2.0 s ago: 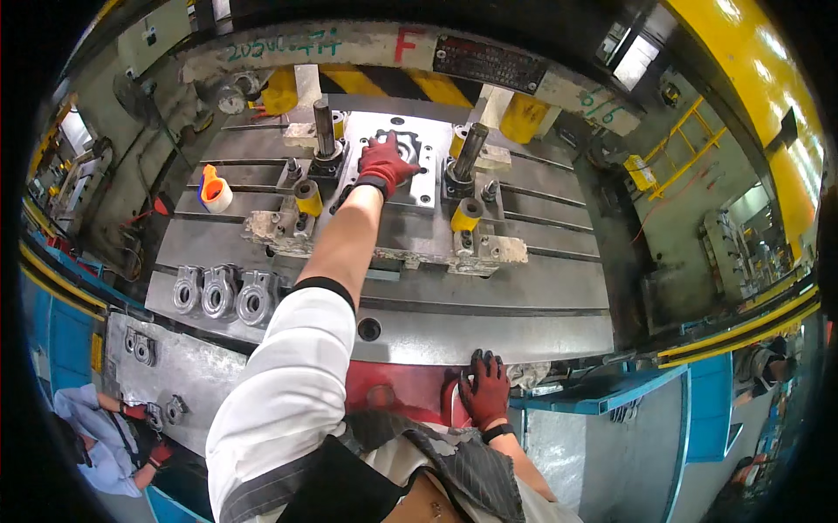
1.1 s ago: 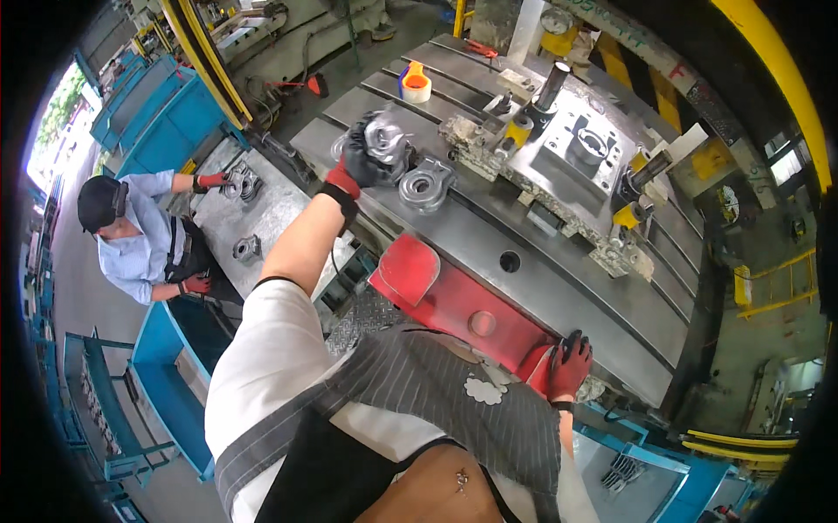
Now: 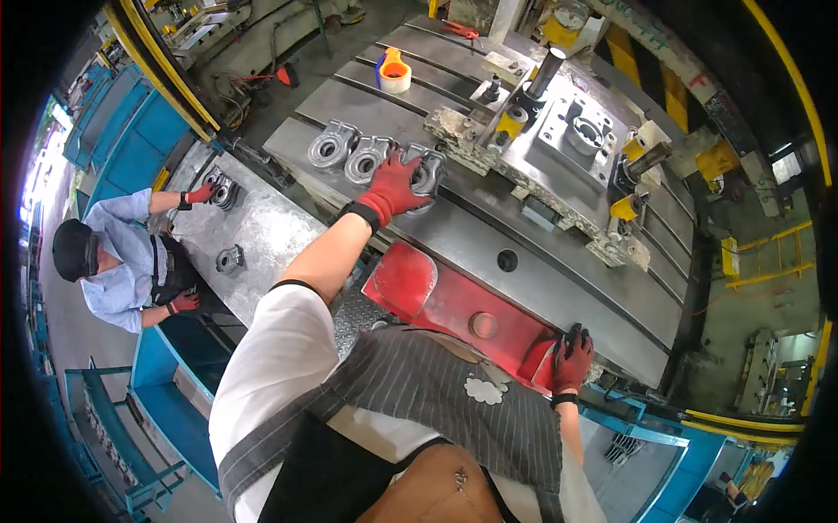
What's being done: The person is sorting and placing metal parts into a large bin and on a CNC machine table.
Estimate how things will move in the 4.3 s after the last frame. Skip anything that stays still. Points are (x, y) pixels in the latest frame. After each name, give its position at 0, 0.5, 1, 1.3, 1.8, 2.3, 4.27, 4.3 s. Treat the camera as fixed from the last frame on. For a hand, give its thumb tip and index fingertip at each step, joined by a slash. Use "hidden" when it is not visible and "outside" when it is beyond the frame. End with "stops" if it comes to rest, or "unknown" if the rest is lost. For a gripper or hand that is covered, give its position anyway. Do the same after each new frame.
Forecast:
round stamped metal part: (419, 171) (429, 173) (422, 175) (425, 176) (466, 190) (468, 205) (447, 206) (447, 206)
left hand: (425, 200)/(417, 156) (428, 202)/(418, 159) (416, 197)/(407, 171) (419, 195)/(408, 169) (454, 216)/(447, 185) (464, 230)/(458, 204) (464, 277)/(474, 239) (460, 279)/(472, 242)

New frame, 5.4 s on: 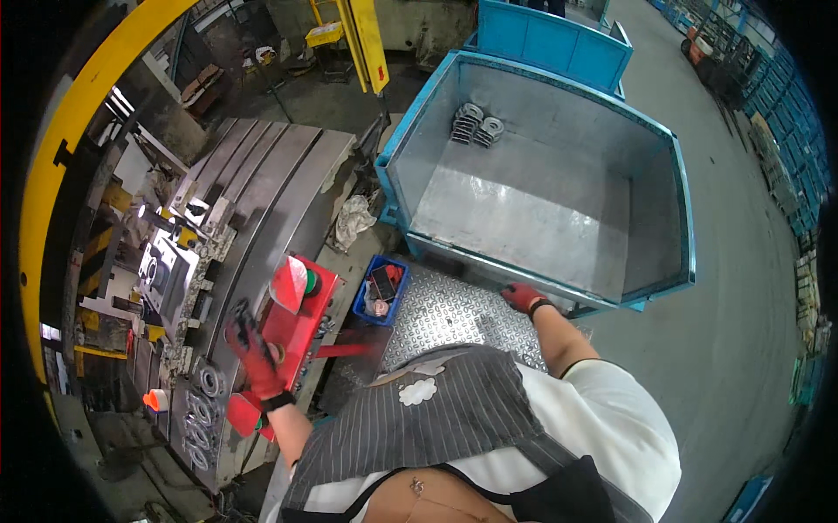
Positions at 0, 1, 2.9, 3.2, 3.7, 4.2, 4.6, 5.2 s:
stack of stamped metal parts: (488, 132) (488, 132) (495, 177) (495, 187) (488, 203) (490, 204) (493, 197) (494, 196)
left hand: (248, 328)/(230, 320) (437, 85)/(418, 74) (401, 98)/(394, 83) (399, 96)/(392, 82) (385, 99)/(377, 86) (403, 97)/(394, 82) (415, 94)/(405, 78) (439, 109)/(423, 86)
right hand: (500, 294)/(509, 286) (547, 271)/(549, 276) (487, 185)/(503, 186) (500, 194)/(518, 205) (493, 205)/(483, 217) (496, 204)/(481, 213) (506, 206)/(517, 211) (514, 187)/(522, 187)

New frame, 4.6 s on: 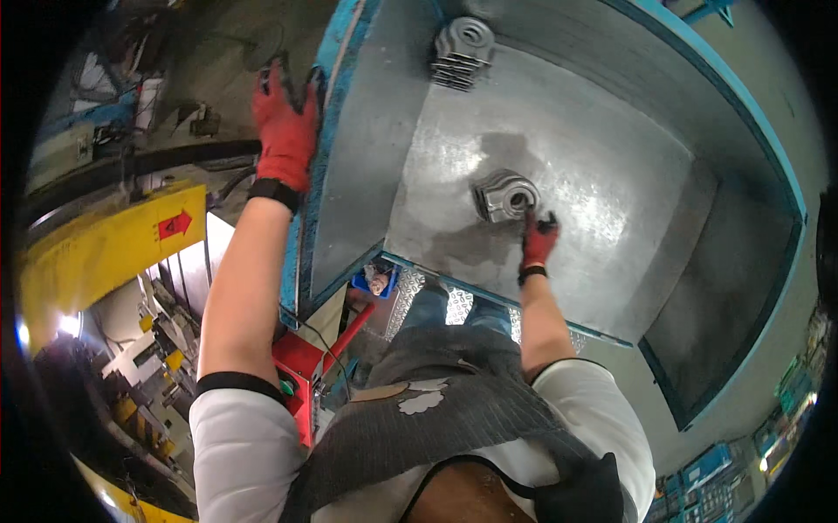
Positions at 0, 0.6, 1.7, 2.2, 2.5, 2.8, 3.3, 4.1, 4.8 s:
stack of stamped metal parts: (507, 197) (508, 196) (475, 290) (344, 362) (231, 372) (229, 365) (229, 340) (220, 360) (220, 360)
dirty white rag: hidden hidden (307, 274) (307, 274) (307, 274) (307, 274) (307, 274) (307, 274) (334, 255)
left hand: (312, 85)/(276, 59) (347, 190)/(285, 143) (466, 286)/(463, 269) (327, 355)/(335, 325) (219, 390)/(220, 367) (226, 383)/(222, 368) (229, 360)/(227, 347) (301, 310)/(285, 281) (332, 244)/(327, 233)
right hand: (525, 211)/(544, 209) (543, 190)/(558, 180) (476, 284)/(473, 272) (343, 434)/(331, 368) (259, 422)/(225, 388) (320, 355)/(305, 320) (569, 321)/(569, 320) (511, 294)/(519, 279) (566, 371)/(568, 363)

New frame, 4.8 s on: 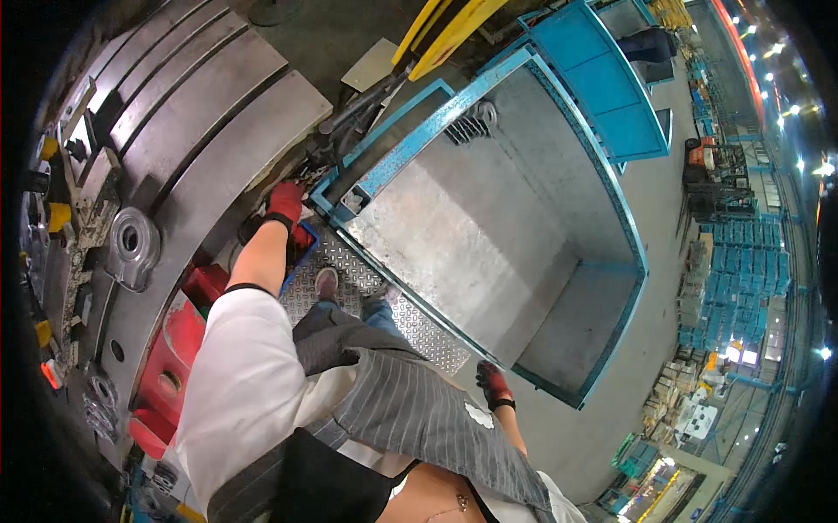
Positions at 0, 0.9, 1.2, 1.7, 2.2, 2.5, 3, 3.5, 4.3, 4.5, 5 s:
dirty white rag: (299, 207) (480, 124) (490, 107) (455, 137) (371, 156) (345, 167) (316, 182) (310, 190) (283, 203) (284, 199) hidden
left hand: (301, 196)/(299, 185) (467, 113)/(473, 88) (480, 95)/(492, 71) (432, 129)/(444, 113) (335, 171)/(341, 149) (319, 181)/(329, 159) (293, 208)/(288, 196) (293, 197)/(287, 200) (279, 236)/(274, 212) (295, 217)/(273, 198) (484, 139)/(482, 104)
right hand: (480, 363)/(477, 361) (477, 359)/(474, 356) (467, 383)/(464, 380) (476, 326)/(475, 321) (468, 356)/(467, 353) (487, 352)/(487, 347) (494, 373)/(497, 365) (504, 353)/(501, 352) (499, 364)/(496, 365) (486, 359)/(483, 360) (479, 325)/(474, 326)

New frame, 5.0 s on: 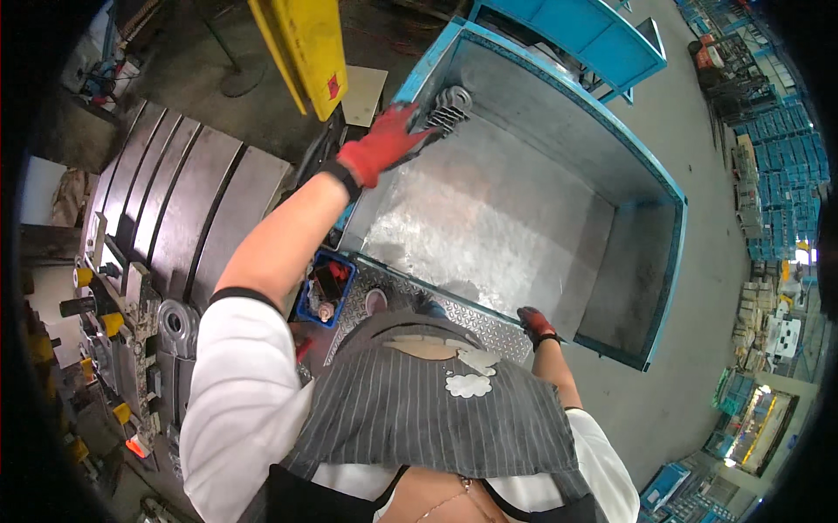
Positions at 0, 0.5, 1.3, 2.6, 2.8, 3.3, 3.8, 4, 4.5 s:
stack of stamped metal parts: (446, 115) (446, 115) (446, 115) (440, 151) (438, 165) (488, 274) (521, 248) (423, 256) (221, 256)
stack of stamped metal parts: (452, 106) (452, 106) (442, 121) (451, 127) stops
left hand: (427, 134)/(414, 100) (420, 105)/(404, 70) (419, 115)/(397, 80) (424, 112)/(403, 76) (424, 112)/(404, 74) (427, 113)/(403, 76) (481, 235)/(474, 175) (392, 269)/(362, 198) (192, 253)/(202, 244)
right hand: (519, 306)/(516, 309) (500, 212)/(496, 212) (438, 118)/(445, 118) (436, 155)/(428, 147) (438, 167)/(433, 153) (504, 258)/(503, 256) (539, 255)/(528, 249) (458, 251)/(437, 243) (403, 246)/(386, 225)

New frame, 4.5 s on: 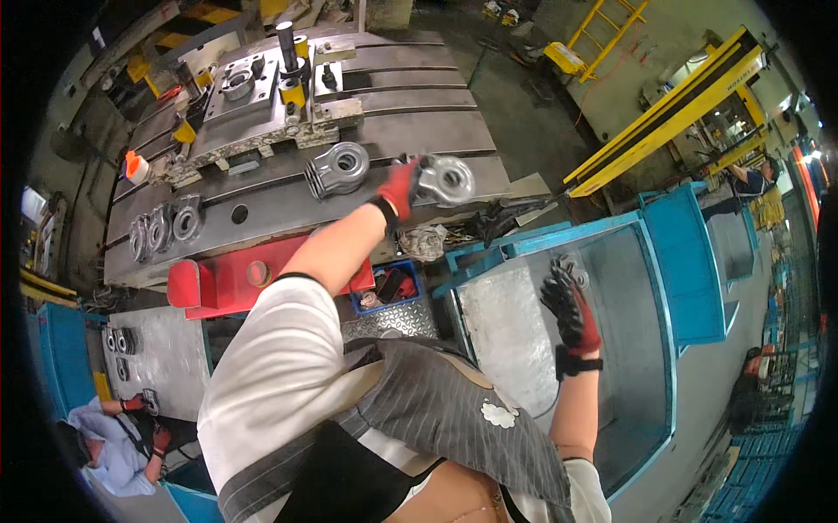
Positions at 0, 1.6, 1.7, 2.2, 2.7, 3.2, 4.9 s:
stack of stamped metal parts: (441, 180) (378, 131) stops
stack of stamped metal parts: (571, 271) (571, 271) (571, 271) (563, 273) (563, 268) (525, 302) (482, 345)
left hand: (416, 155)/(424, 159) (579, 237)/(590, 206) (578, 239)/(587, 206) (577, 243)/(587, 209) (578, 243)/(589, 210) (578, 242)/(587, 210) (473, 345)/(476, 348)
right hand: (570, 287)/(561, 272) (563, 324)/(560, 325) (570, 298)/(577, 296) (572, 282)/(570, 276) (570, 268)/(570, 255) (530, 299)/(528, 288) (490, 351)/(503, 347)

